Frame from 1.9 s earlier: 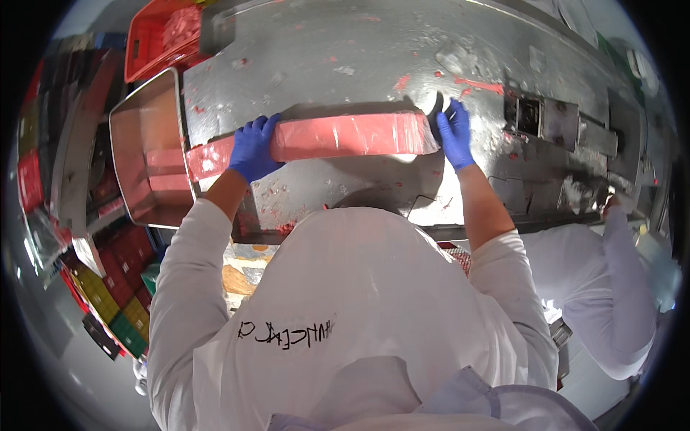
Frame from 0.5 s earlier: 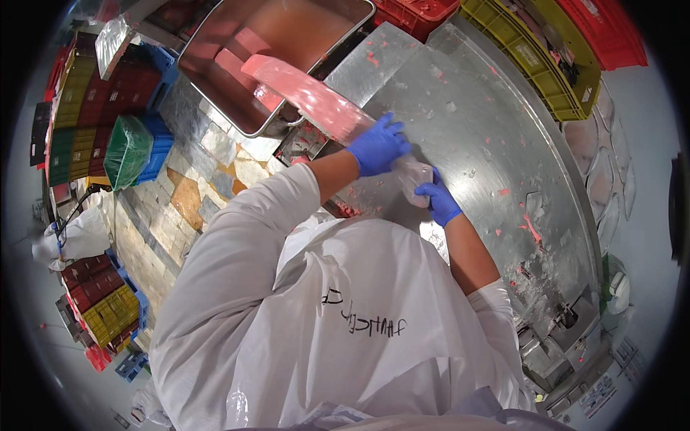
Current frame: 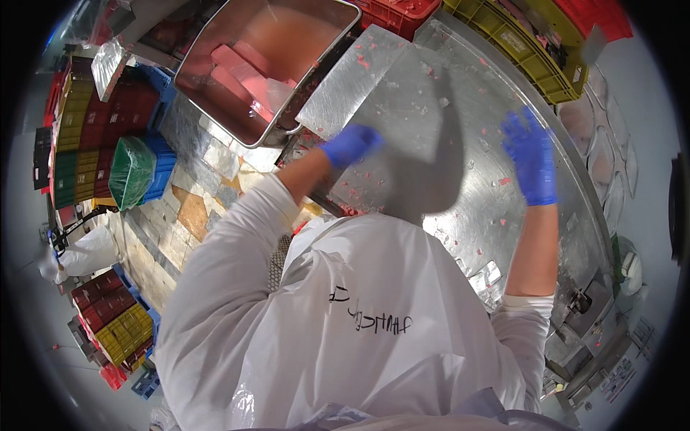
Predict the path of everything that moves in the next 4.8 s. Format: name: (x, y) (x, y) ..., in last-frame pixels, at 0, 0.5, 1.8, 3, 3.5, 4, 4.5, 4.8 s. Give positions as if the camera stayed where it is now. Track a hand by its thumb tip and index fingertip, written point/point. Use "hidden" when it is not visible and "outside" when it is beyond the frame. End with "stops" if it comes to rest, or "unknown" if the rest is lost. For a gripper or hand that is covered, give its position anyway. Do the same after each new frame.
long pink meat block: hidden hidden hidden (549, 241) (549, 241) (549, 241) (549, 241) (537, 231)
clear plastic sleeve: (275, 95) (275, 95) (292, 79) (413, 192) (461, 207) (518, 271) hidden hidden
left hand: (369, 141)/(365, 140) (304, 103)/(302, 105) (289, 77)/(294, 80) (338, 112)/(341, 106) (413, 199)/(407, 192) (504, 259)/(509, 258) (550, 214)/(548, 207) (533, 214)/(528, 206)
right hand: (546, 136)/(517, 115) (468, 255)/(465, 251) (464, 307)/(468, 305) (489, 276)/(488, 277) (506, 236)/(498, 230) (514, 267)/(528, 249) (581, 244)/(582, 232) (530, 252)/(519, 242)

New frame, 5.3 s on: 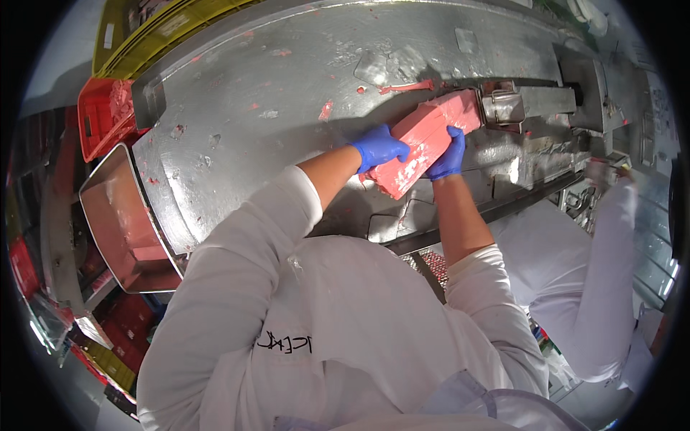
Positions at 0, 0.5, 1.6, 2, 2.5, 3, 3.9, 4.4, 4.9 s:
long pink meat block: (424, 138) (314, 167) (244, 191) (246, 194) (182, 229) (148, 267) stops
clear plastic sleeve: (424, 138) (313, 168) (242, 194) (257, 186) (185, 242) (180, 259) (262, 217) (301, 239) hidden
left hand: (402, 158)/(396, 144) (233, 223)/(231, 187) (242, 216)/(224, 186) (241, 215)/(231, 189) (186, 254)/(164, 230) (193, 255)/(179, 238) (219, 270)/(219, 264) (294, 239)/(299, 224) (279, 210)/(283, 189)
right hand: (447, 128)/(427, 115) (336, 203)/(339, 192) (357, 133)/(351, 147) (418, 158)/(417, 154) (240, 223)/(237, 223) (214, 255)/(212, 255) (358, 167)/(359, 174) (306, 265)/(294, 235) unknown

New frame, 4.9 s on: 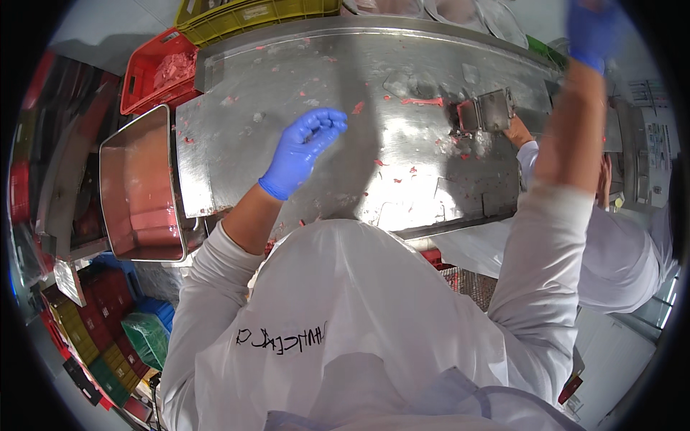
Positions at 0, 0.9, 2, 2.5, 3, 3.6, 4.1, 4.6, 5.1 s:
long pink meat block: (466, 115) (466, 115) (414, 126) (321, 155) (281, 163) (257, 168) (146, 221) (148, 210) (148, 210)
clear plastic sleeve: hidden (410, 117) (409, 151) (321, 155) (287, 164) (265, 165) (177, 208) (274, 195) (311, 171)
left hand: (332, 132)/(339, 117) (319, 143)/(314, 135) (382, 161)/(381, 156) (262, 192)/(262, 152) (264, 184)/(253, 147) (228, 182)/(231, 160) (217, 206)/(194, 175) (200, 199)/(197, 190) (250, 188)/(255, 187)

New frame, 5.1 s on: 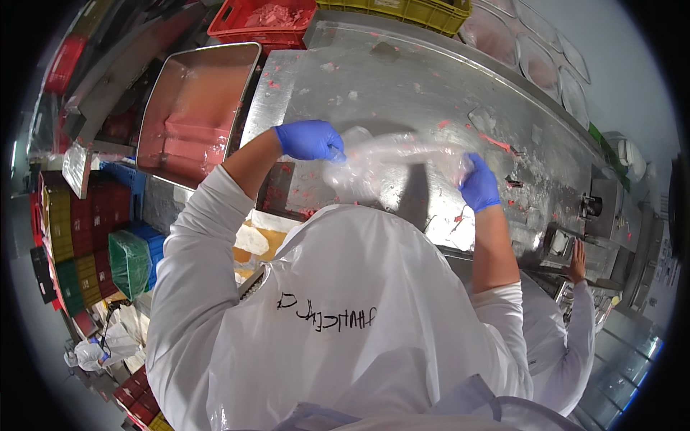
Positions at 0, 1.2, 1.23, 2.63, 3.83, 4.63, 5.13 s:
small square metal plate: hidden hidden hidden (361, 155) (419, 223) (422, 215) hidden
left hand: (339, 147)/(343, 149) (342, 175)/(344, 164) (334, 181)/(336, 170) (351, 143)/(350, 147) (290, 200)/(291, 199) (305, 182)/(306, 183) (380, 167)/(376, 166)
right hand: (467, 159)/(458, 164) (474, 152)/(483, 135) (468, 164)/(480, 145) (462, 125)/(461, 102) (419, 237)/(433, 223) (445, 134)/(434, 129) (444, 212)/(441, 205)

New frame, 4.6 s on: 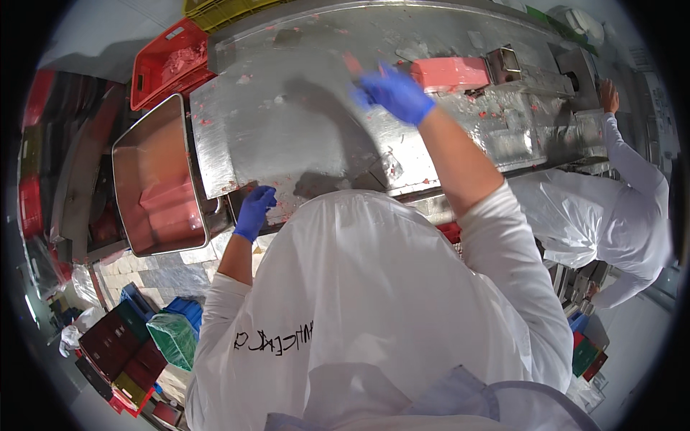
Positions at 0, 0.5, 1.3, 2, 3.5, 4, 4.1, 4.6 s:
long pink meat block: (450, 73) (450, 73) (460, 56) (426, 63) (315, 130) (302, 133) stops
clear plastic sleeve: (450, 73) (450, 73) (453, 83) (420, 82) (317, 131) (305, 133) (314, 134) (319, 134)
left hand: (272, 193)/(275, 192) (330, 144)/(328, 145) (450, 88)/(440, 88) (360, 114)/(366, 116) (278, 153)/(270, 120) (280, 150)/(270, 119) (280, 148)/(270, 118) (270, 148)/(268, 122)
right hand: (367, 82)/(356, 83) (417, 155)/(412, 150) (460, 91)/(447, 85) (395, 109)/(384, 111) (455, 156)/(454, 143) (449, 94)/(453, 100) (444, 118)/(436, 128) (445, 146)/(442, 145)

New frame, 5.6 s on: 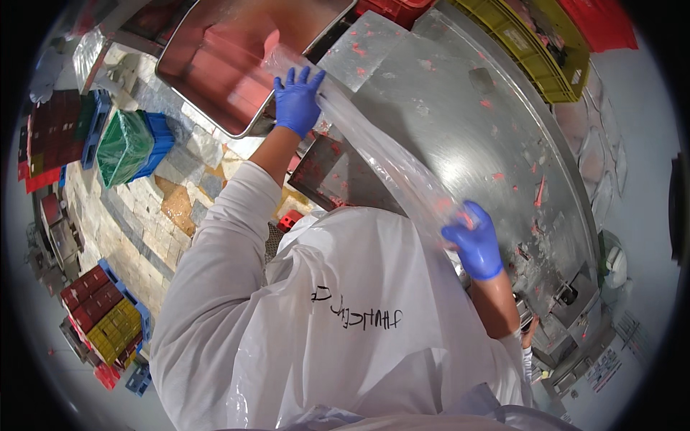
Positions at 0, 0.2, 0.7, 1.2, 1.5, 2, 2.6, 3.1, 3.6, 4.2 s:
long pink meat block: hidden hidden (565, 337) (565, 337) (565, 337) (565, 337) (565, 337) (576, 263) (568, 245) (480, 189)
clear plastic sleeve: (372, 145) (403, 160) (430, 182) (452, 202) (469, 251) hidden hidden hidden hidden hidden
left hand: (308, 99)/(324, 73) (314, 77)/(315, 61) (406, 162)/(415, 162) (462, 242)/(485, 231) (458, 255)/(478, 259) (508, 232)/(515, 225) (513, 204)/(508, 199) (530, 238)/(520, 224) (519, 239)/(512, 236) (405, 155)/(430, 132)
right hand: (446, 233)/(448, 216) (474, 264)/(475, 251) (482, 236)/(474, 243) (462, 238)/(458, 228) (480, 263)/(501, 240) (575, 250)/(576, 242) (511, 254)/(500, 241) (519, 239)/(515, 231) (517, 243)/(510, 227) (497, 217)/(505, 205)

